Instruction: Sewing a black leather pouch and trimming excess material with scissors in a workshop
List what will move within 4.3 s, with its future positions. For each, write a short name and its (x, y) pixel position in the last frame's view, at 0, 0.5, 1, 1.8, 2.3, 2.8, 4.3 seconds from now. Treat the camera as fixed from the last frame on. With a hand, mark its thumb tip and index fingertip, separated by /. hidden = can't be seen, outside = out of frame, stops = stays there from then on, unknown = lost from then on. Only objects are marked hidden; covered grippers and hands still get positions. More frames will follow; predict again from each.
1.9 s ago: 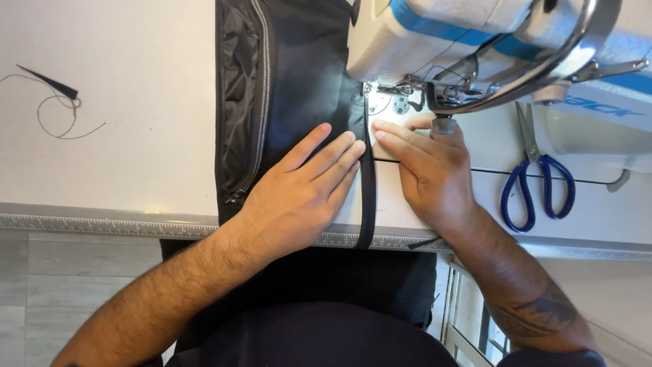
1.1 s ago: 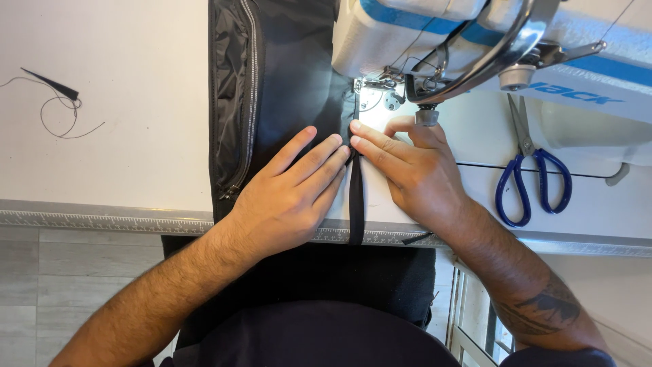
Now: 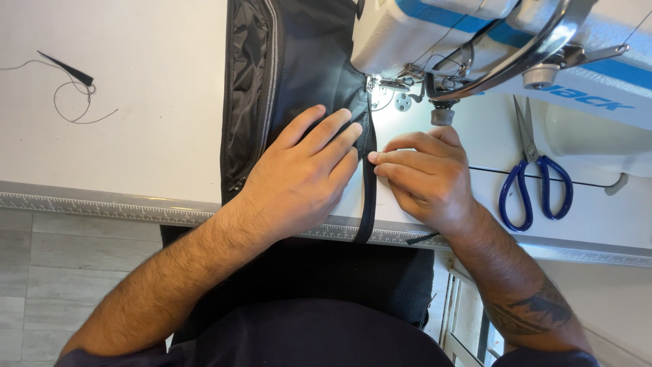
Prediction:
black zippered pouch: (297, 87) (298, 88) (297, 83) (297, 78) (297, 73) (297, 68) (297, 67)
black binding strip: (370, 188) (364, 189) (365, 188) (366, 185) (365, 185) (365, 181) (360, 178)
left hand: (347, 161)/(348, 154) (345, 172)/(351, 155) (358, 152)/(373, 116) (347, 162)/(356, 129) (348, 152)/(356, 132) (346, 144)/(358, 121) (348, 132)/(355, 124)
right hand: (379, 157)/(378, 168) (387, 142)/(365, 136) (392, 154)/(377, 148) (393, 149)/(364, 127) (395, 142)/(366, 119) (395, 145)/(366, 114) (388, 140)/(369, 137)

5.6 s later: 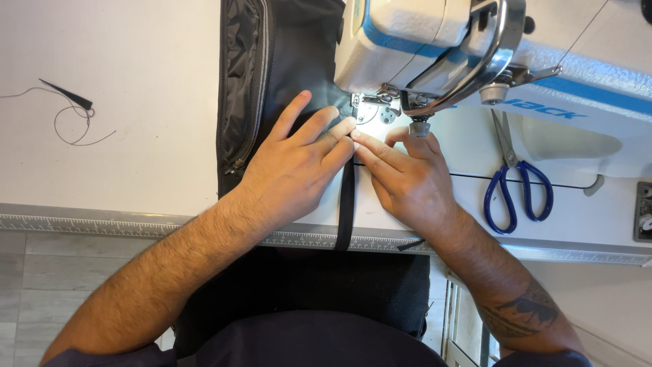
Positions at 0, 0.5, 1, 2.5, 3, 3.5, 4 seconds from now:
black zippered pouch: (286, 77) (285, 76) (285, 73) (286, 66) (285, 67) (284, 65) (289, 67)
left hand: (333, 152)/(345, 142) (329, 146)/(343, 137) (325, 148)/(329, 145) (320, 142)/(323, 143) (321, 143)/(315, 151) (313, 136)/(306, 154) (286, 155)/(282, 155)

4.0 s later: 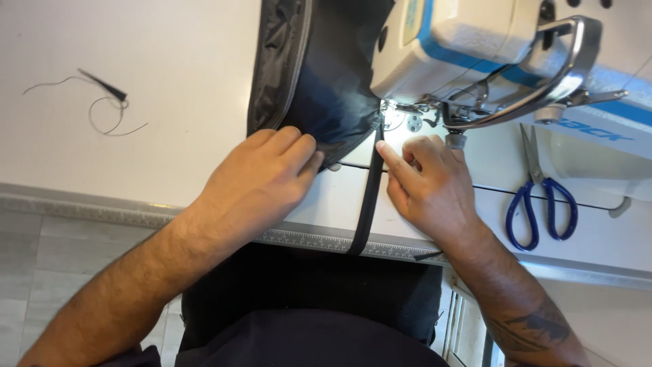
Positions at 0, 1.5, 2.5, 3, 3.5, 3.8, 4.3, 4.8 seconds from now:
black zippered pouch: (320, 69) (315, 71) (313, 68) (314, 67) (313, 65) (307, 57) (298, 80) (305, 85)
black binding strip: (371, 192) (358, 191) (357, 190) (358, 191) (361, 190) (363, 193) (369, 200) (361, 212)
left hand: (309, 157)/(305, 157) (324, 169)/(318, 179) (322, 168)/(317, 176) (325, 166)/(319, 174) (324, 163)/(321, 170) (307, 164)/(307, 163) (344, 197)/(334, 206) (354, 186)/(347, 191)
right hand: (397, 167)/(380, 143) (390, 163)/(372, 141) (390, 162)/(372, 133) (389, 162)/(372, 132) (390, 163)/(375, 133) (391, 167)/(371, 152) (381, 199)/(370, 177) (366, 196)/(375, 156)

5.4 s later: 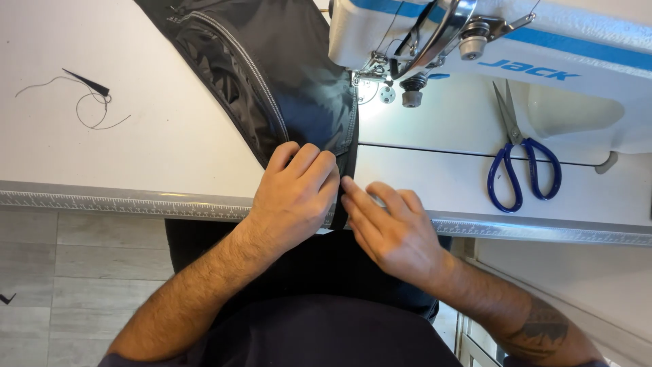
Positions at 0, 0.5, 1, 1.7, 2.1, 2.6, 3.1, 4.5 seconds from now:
black zippered pouch: (280, 82) (277, 73) (269, 70) (263, 66) (265, 67) (269, 65) stops
left hand: (337, 170)/(331, 173) (343, 171)/(339, 170) (341, 171)/(332, 176) (341, 178)/(333, 179) (341, 173)/(332, 180) (340, 171)/(333, 176) (345, 169)/(338, 169) (343, 157)/(340, 156)
right hand: (350, 218)/(344, 198) (382, 154)/(376, 141) (375, 143)/(352, 125) (374, 148)/(348, 122) (372, 145)/(346, 123) (365, 143)/(344, 119) (361, 140)/(345, 112) (373, 147)/(353, 132)

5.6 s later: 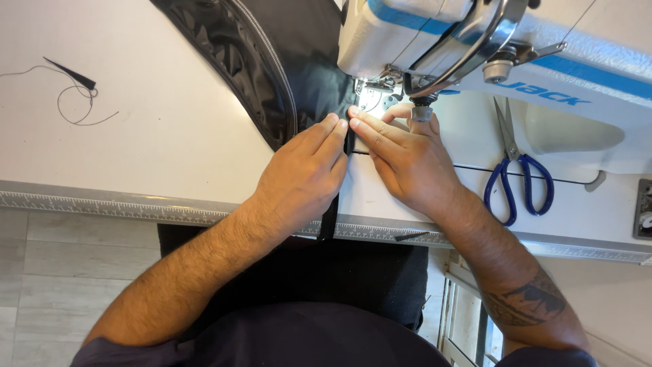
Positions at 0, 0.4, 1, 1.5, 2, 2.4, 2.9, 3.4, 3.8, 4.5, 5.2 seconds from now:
black zippered pouch: (277, 57) (279, 49) (278, 52) (278, 54) (269, 53) (270, 44) (272, 42) (277, 52) (280, 51) stops
black binding strip: (336, 196) (337, 191) (358, 190) (343, 186) (344, 190) (344, 187) (346, 179) stops
left hand: (343, 150)/(341, 147) (342, 141)/(345, 133) (336, 149)/(336, 144) (344, 160)/(339, 157) (341, 161)/(332, 166) (342, 150)/(335, 155) (334, 159)/(333, 157) (336, 154)/(332, 154) (340, 153)/(335, 155) (341, 149)/(338, 148) (343, 143)/(342, 140)
right hand: (370, 147)/(350, 120) (370, 142)/(353, 110) (356, 186)/(351, 173) (339, 223)/(328, 203) (380, 165)/(355, 141) (379, 168)/(350, 141) (381, 159)/(366, 128) (375, 158)/(358, 127) (375, 156)/(354, 126) (377, 151)/(355, 122) (375, 145)/(357, 117)

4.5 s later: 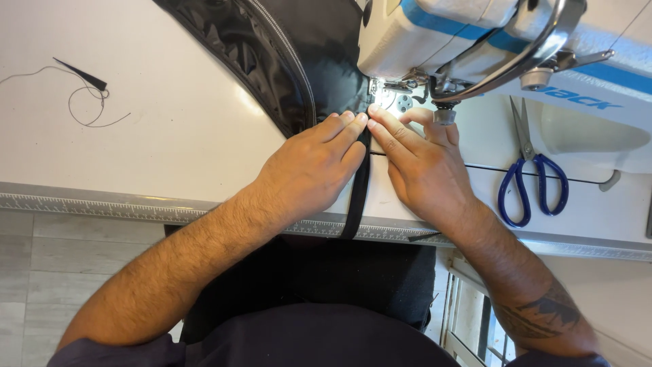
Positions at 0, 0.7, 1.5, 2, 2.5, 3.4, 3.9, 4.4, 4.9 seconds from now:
left hand: (357, 148)/(353, 147) (359, 142)/(357, 139) (358, 135)/(356, 134) (356, 133)/(355, 134) (357, 138)/(355, 140) (361, 142)/(356, 146) (365, 138)/(356, 146) (358, 135)/(350, 143) (355, 136)/(353, 137)
right hand: (391, 150)/(369, 120) (389, 144)/(371, 115) (389, 143)/(374, 114) (398, 143)/(382, 120) (386, 151)/(375, 146) (384, 156)/(371, 151) (392, 146)/(373, 132) (392, 147)/(370, 131) (389, 147)/(369, 124)

